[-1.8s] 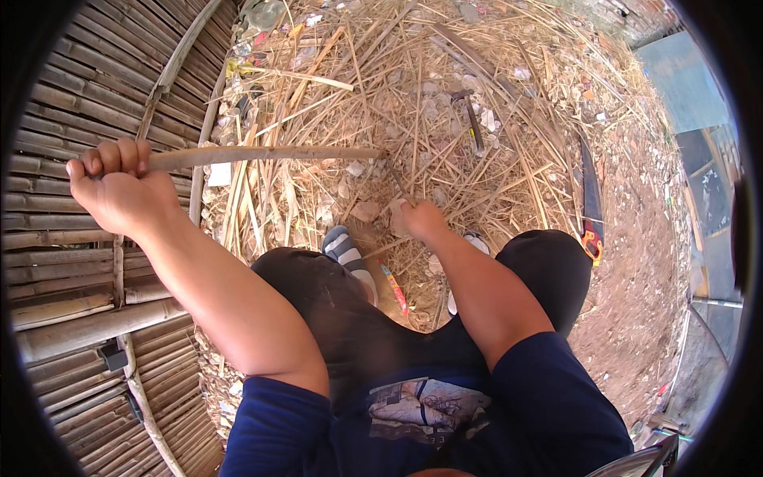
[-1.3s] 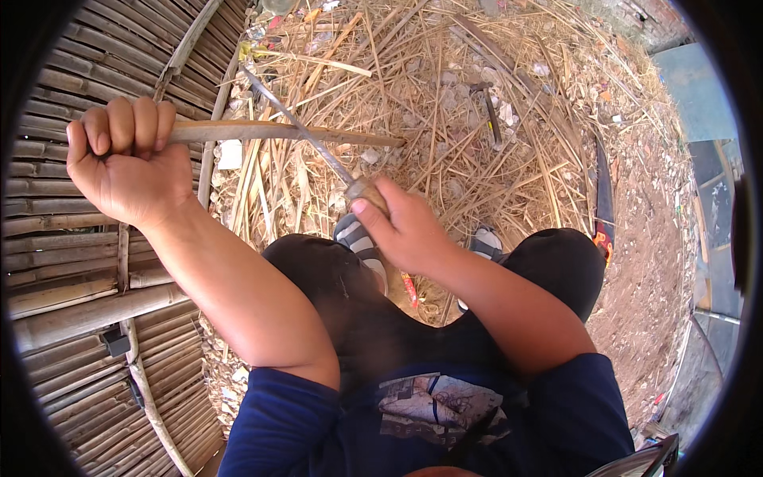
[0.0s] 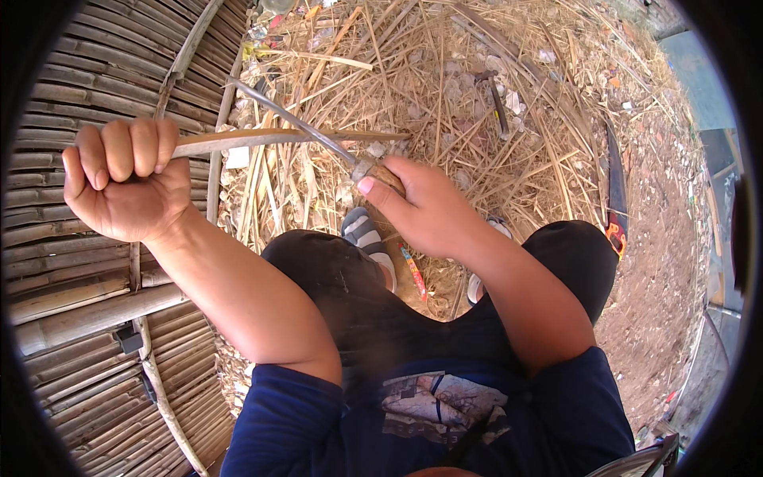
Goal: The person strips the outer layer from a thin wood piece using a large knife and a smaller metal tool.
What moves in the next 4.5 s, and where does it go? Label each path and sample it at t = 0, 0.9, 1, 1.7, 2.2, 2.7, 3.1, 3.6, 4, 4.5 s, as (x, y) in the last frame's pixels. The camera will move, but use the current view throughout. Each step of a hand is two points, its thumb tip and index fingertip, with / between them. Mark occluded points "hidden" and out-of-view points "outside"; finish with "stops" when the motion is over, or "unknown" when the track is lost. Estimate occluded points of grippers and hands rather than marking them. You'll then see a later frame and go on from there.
large knife with wooden handle: (322, 140) (307, 139) (301, 130) (322, 139) (314, 101) (310, 99) (333, 136) (331, 140) (321, 122) (323, 131)
left hand: (70, 156)/(98, 189) (69, 153)/(101, 182) (71, 153)/(104, 184) (73, 141)/(104, 174) (73, 143)/(105, 176) (72, 146)/(100, 180) (73, 155)/(105, 182) (73, 151)/(105, 178) (75, 138)/(105, 170) (74, 144)/(104, 172)
right hand: (364, 187)/(385, 194) (352, 193)/(372, 191) (355, 189)/(376, 188) (366, 195)/(386, 190) (368, 187)/(390, 186) (372, 180)/(380, 172) (370, 180)/(387, 185) (369, 187)/(393, 188) (377, 197)/(393, 188) (365, 190)/(388, 188)

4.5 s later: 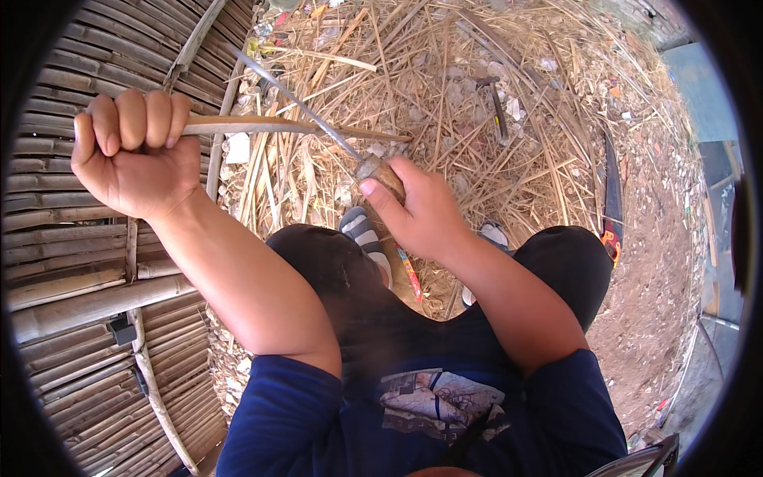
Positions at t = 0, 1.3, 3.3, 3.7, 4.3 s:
thin bamboo strip: (288, 125) (281, 129) (238, 156) (239, 163) (239, 171)
large knife with wooden handle: (327, 129) (351, 141) (410, 96) (403, 92) (386, 96)
left hand: (81, 127)/(110, 157) (88, 123)/(110, 146) (28, 170)/(53, 198) unknown
right hand: (367, 188)/(388, 187) (376, 187)/(396, 193) (437, 114)/(415, 145) (430, 113)/(410, 143) (417, 119)/(400, 147)

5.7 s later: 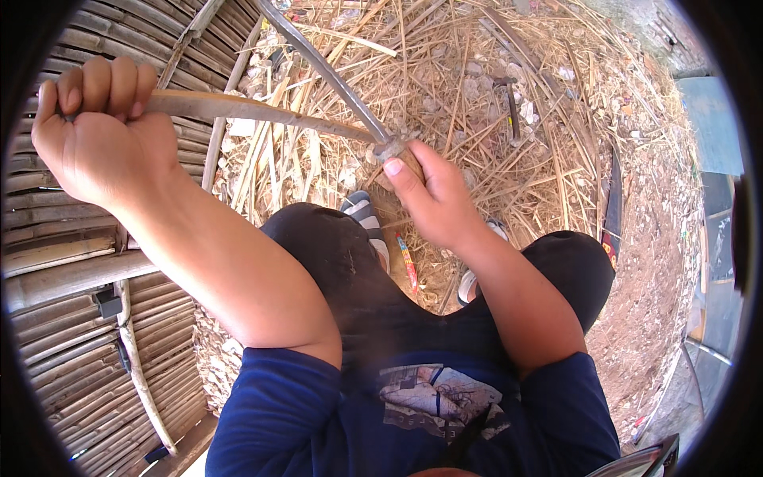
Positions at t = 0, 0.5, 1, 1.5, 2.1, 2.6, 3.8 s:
large knife with wooden handle: (348, 98) (356, 135) (356, 140) (342, 131) (336, 141) (382, 149) (407, 164)
right hand: (386, 169)/(397, 180) (384, 178)/(404, 186) (385, 184)/(405, 188) (377, 189)/(395, 187) (369, 189)/(388, 187) (392, 176)/(410, 189) (413, 185)/(429, 191)

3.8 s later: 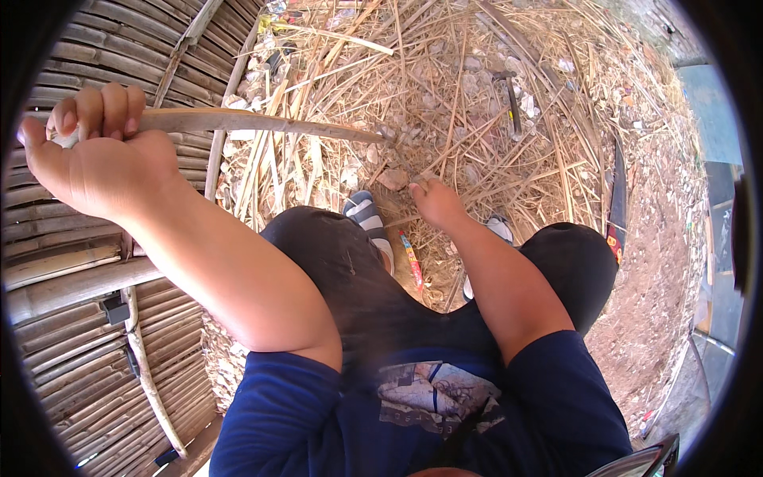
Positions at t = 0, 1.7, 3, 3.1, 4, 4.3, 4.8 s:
large knife with wooden handle: (404, 165) (385, 148) (400, 168) (406, 171) (422, 157) (424, 157) (433, 159)
right hand: (411, 185)/(427, 190) (396, 175)/(409, 178) (409, 185)/(422, 191) (411, 189)/(427, 193) (426, 177)/(442, 186) (429, 170)/(426, 189) (435, 173)/(449, 183)

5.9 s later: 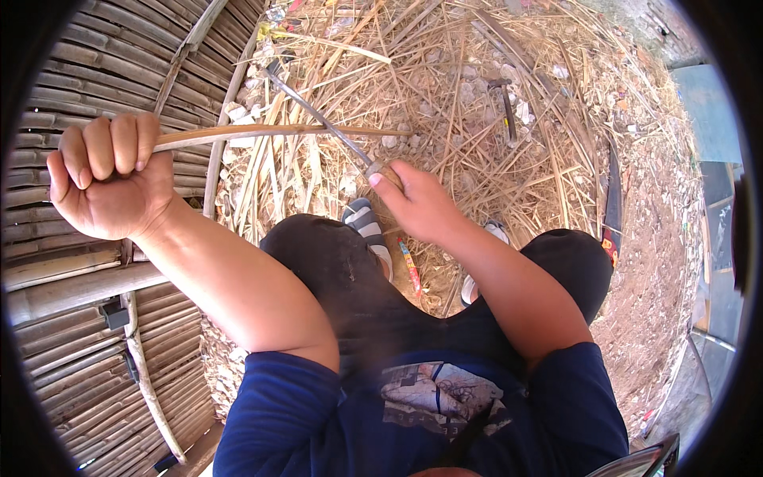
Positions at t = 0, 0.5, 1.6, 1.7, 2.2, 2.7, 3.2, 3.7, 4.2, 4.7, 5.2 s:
thin bamboo strip: (280, 129) (289, 130) (294, 116) (293, 114) (291, 112) (290, 125) (293, 122) (293, 116) (294, 112) (292, 115) (285, 130)
large knife with wooden handle: (339, 135) (355, 138) (375, 133) (367, 129) (385, 134) (381, 131) (378, 139) (327, 132) (383, 136) (393, 133) (346, 126)
left hand: (57, 161)/(85, 190) (54, 162)/(91, 180) (35, 174)/(98, 154) (38, 171)/(99, 153) (41, 142)/(100, 141) (40, 188)/(96, 166) (46, 173)/(98, 164) (50, 139)/(97, 146) (48, 129)/(98, 136) (40, 151)/(99, 145) (39, 221)/(97, 175)
right hand: (375, 181)/(392, 189) (376, 183)/(396, 187) (386, 172)/(400, 176) (378, 167)/(392, 173) (394, 168)/(405, 176) (394, 159)/(403, 172) (390, 174)/(400, 178) (362, 177)/(372, 176) (391, 166)/(397, 175) (401, 159)/(408, 172) (378, 149)/(384, 170)

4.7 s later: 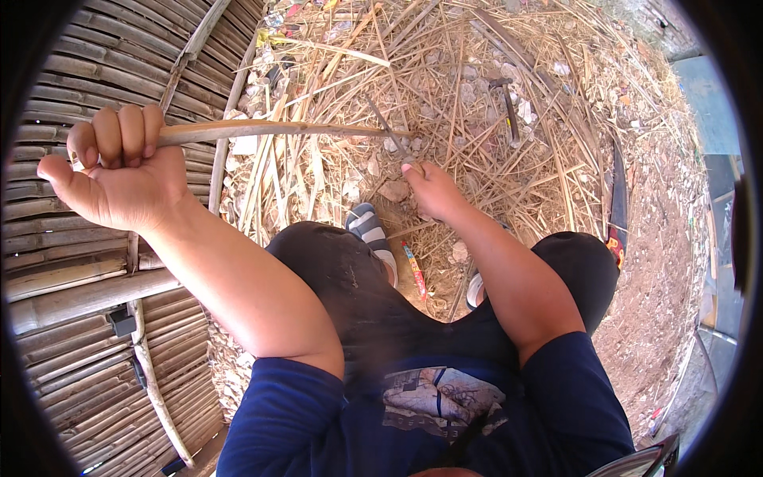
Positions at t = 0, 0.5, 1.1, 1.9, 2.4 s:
thin bamboo strip: (284, 128) (278, 143) (281, 137) (283, 130) (284, 128)
large knife with wooden handle: (392, 137) (342, 133) (342, 130) (360, 130) (379, 132)
left hand: (38, 177)/(95, 166) (41, 243)/(95, 196) (37, 221)/(94, 186) (40, 214)/(95, 181) (39, 204)/(97, 179)
right hand: (400, 164)/(409, 177) (375, 156)/(383, 176) (373, 161)/(387, 179) (392, 186)/(400, 172) (405, 186)/(411, 171)

